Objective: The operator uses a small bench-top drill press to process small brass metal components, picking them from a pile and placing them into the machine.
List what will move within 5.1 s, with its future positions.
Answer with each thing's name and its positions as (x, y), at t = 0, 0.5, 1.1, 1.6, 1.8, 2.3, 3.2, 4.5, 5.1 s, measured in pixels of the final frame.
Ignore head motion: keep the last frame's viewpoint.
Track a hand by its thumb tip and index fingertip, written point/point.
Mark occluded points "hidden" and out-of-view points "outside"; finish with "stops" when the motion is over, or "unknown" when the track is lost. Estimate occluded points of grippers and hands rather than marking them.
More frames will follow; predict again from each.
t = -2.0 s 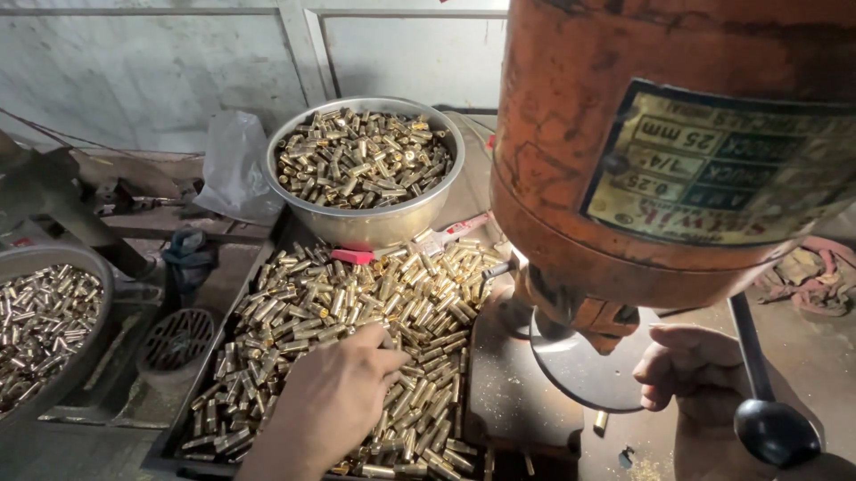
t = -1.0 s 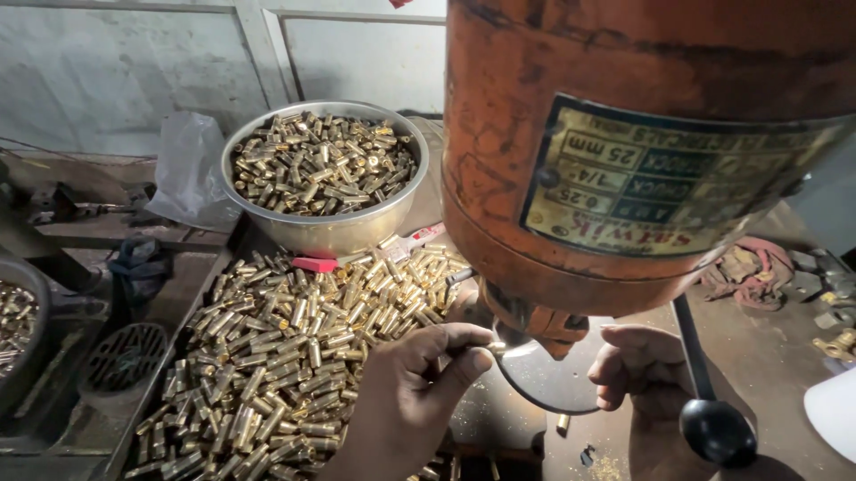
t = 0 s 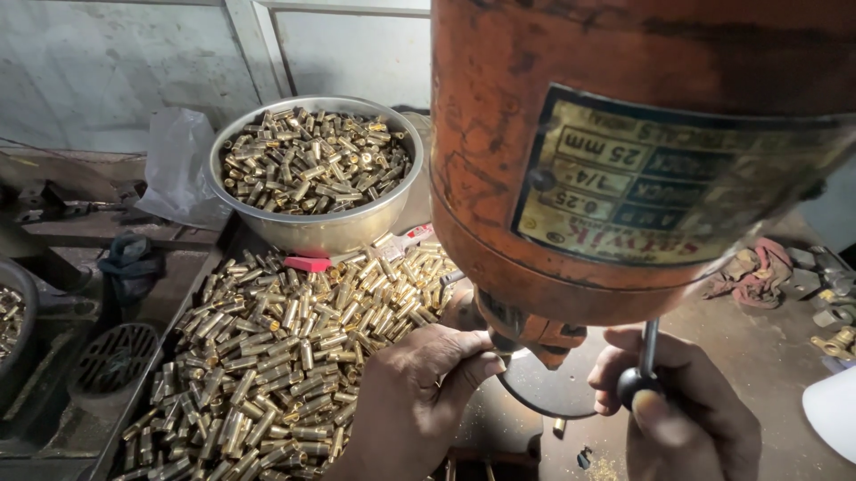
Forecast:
drill press feed lever with black knob: (641, 382) (706, 416) (706, 416) (706, 416) (706, 416) (668, 404) (698, 415) (698, 415) (705, 420)
small brass cylinder: hidden hidden hidden (483, 344) (493, 349) (496, 346) (455, 343) hidden hidden
left hand: (497, 365)/(486, 343) (382, 320)/(394, 335) (372, 424)/(376, 416) (477, 358)/(476, 337) (489, 359)/(480, 338) (490, 360)/(482, 338) (437, 344)/(442, 344) (485, 356)/(480, 338) (490, 355)/(484, 335)
right hand: (653, 400)/(619, 335) (769, 434)/(624, 327) (778, 447)/(616, 330) (706, 361)/(616, 332) (699, 357)/(616, 328) (690, 392)/(616, 332) (725, 379)/(609, 331) (703, 362)/(612, 330) (657, 346)/(613, 330)

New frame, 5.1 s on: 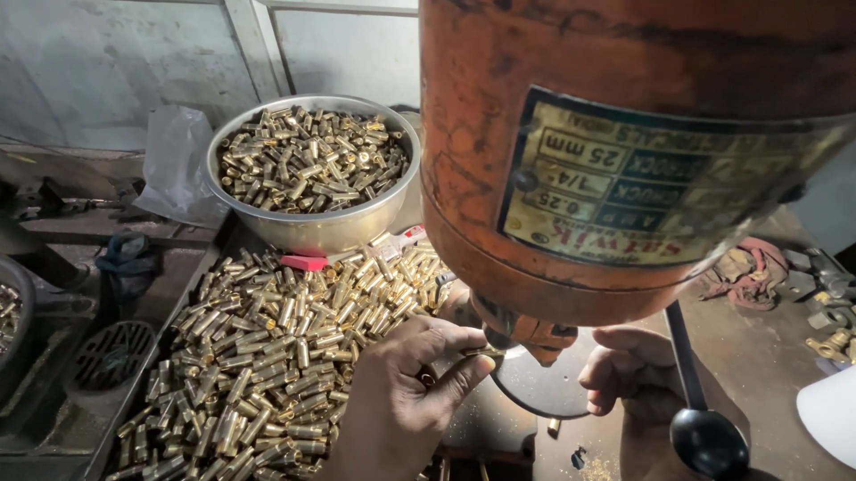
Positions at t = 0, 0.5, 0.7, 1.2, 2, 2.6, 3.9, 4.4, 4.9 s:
drill press feed lever with black knob: (705, 432) (651, 403) (650, 402) (644, 393) (708, 422) (708, 422) (659, 404) (704, 424) (704, 424)
small brass cylinder: hidden hidden hidden hidden hidden (469, 352) (492, 355) hidden hidden
left hand: (485, 364)/(479, 343) (485, 366)/(478, 348) (486, 369)/(480, 348) (487, 368)/(480, 350) (369, 417)/(360, 396) (467, 367)/(464, 340) (491, 370)/(483, 345) (356, 327)/(368, 326) (372, 413)/(355, 407)
right hand: (656, 355)/(612, 337) (674, 415)/(614, 334) (666, 409)/(614, 338) (664, 404)/(620, 337) (720, 385)/(616, 338) (689, 359)/(614, 334) (663, 386)/(615, 338) (725, 382)/(617, 335) (692, 370)/(616, 344)

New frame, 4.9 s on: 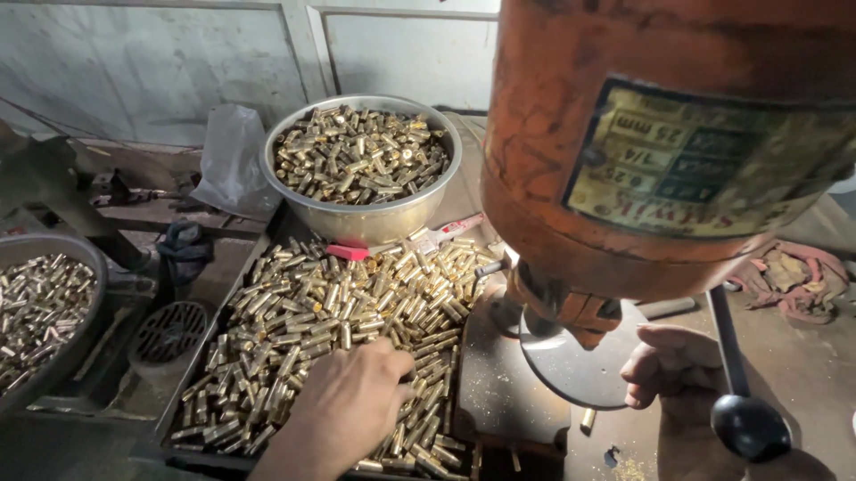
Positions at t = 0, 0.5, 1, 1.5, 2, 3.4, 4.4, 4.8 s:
drill press feed lever with black knob: (746, 418) (746, 418) (686, 387) (744, 406) stops
left hand: (409, 391)/(393, 384) (519, 346)/(513, 327) (519, 348)/(511, 326) (512, 360)/(507, 345) (345, 289)/(340, 296) (373, 345)/(364, 319) (411, 350)/(432, 344) (456, 358)/(446, 357)
right hand: (739, 361)/(656, 338) (808, 402)/(657, 334) (708, 398)/(657, 336) (684, 371)/(638, 347) (712, 350)/(651, 319) (692, 351)/(650, 336) (783, 397)/(650, 333) (788, 433)/(650, 331)

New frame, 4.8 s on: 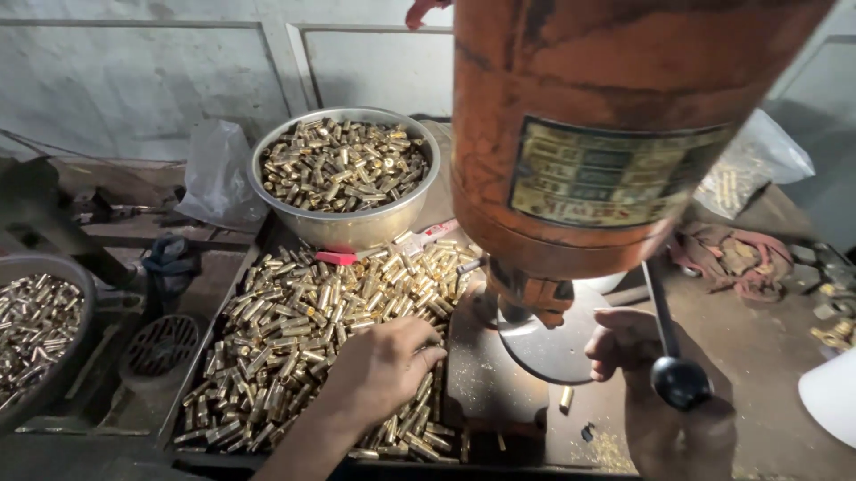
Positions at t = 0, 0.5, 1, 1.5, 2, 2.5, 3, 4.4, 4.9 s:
drill press feed lever with black knob: (678, 374) (678, 374) (674, 380) (650, 356) (629, 333) (677, 398) stops
small brass cylinder: hidden (454, 356) (482, 337) (495, 331) (500, 335) (493, 334) hidden hidden hidden
left hand: (439, 353)/(429, 353) (453, 363)/(449, 354) (473, 346)/(472, 324) (492, 341)/(487, 323) (494, 341)/(486, 324) (489, 342)/(488, 324) (299, 113)/(316, 125) (419, 335)/(410, 270) (464, 357)/(463, 340)
right hand: (724, 396)/(614, 317) (769, 425)/(605, 315) (772, 374)/(603, 294) (663, 365)/(605, 319) (594, 345)/(592, 308) (641, 377)/(599, 340) (634, 348)/(608, 344) (602, 381)/(600, 366) (622, 365)/(598, 351)

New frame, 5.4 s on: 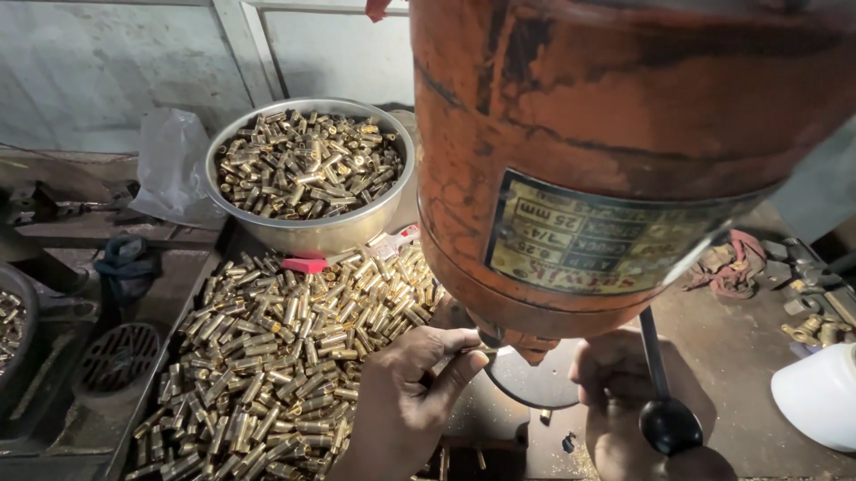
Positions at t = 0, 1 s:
right hand: (645, 373)/(596, 344) (673, 390)/(606, 326)

